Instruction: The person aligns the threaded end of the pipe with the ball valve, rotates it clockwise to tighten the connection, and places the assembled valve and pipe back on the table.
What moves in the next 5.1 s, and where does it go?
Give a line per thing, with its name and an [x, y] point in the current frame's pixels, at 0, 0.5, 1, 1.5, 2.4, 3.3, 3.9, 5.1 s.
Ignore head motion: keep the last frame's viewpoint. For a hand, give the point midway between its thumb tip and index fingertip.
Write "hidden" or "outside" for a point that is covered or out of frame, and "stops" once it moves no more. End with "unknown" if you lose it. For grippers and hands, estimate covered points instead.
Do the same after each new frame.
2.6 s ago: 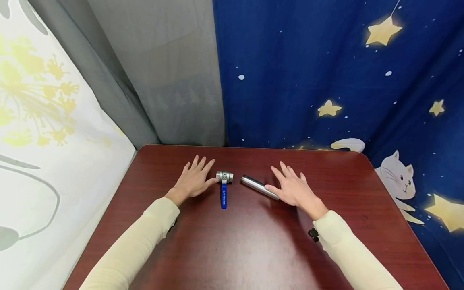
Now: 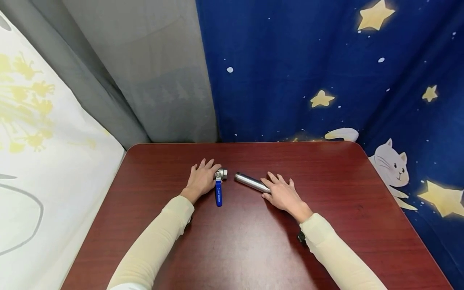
threaded steel pipe: [254, 184] [254, 184] [254, 184] [254, 184] [260, 173] [272, 169] [274, 168] [266, 169]
left hand: [214, 172] [218, 174] [216, 169] [214, 172] [220, 172] [224, 172] [228, 172] [228, 167]

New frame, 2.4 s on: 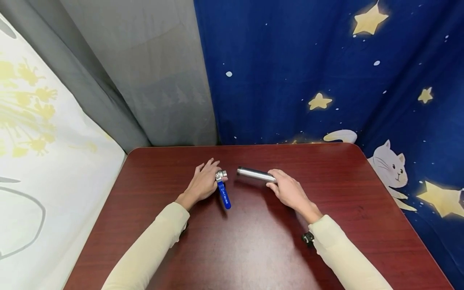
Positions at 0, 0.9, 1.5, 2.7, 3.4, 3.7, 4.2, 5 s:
threaded steel pipe: [260, 175] [271, 170] [273, 169] [265, 170] [263, 169] [261, 169] [258, 167] [258, 167]
left hand: [220, 175] [223, 175] [228, 174] [227, 169] [226, 168] [224, 168] stops
right hand: [264, 178] [277, 172] [280, 171] [272, 170] [268, 168] [267, 167] [264, 164] [270, 162]

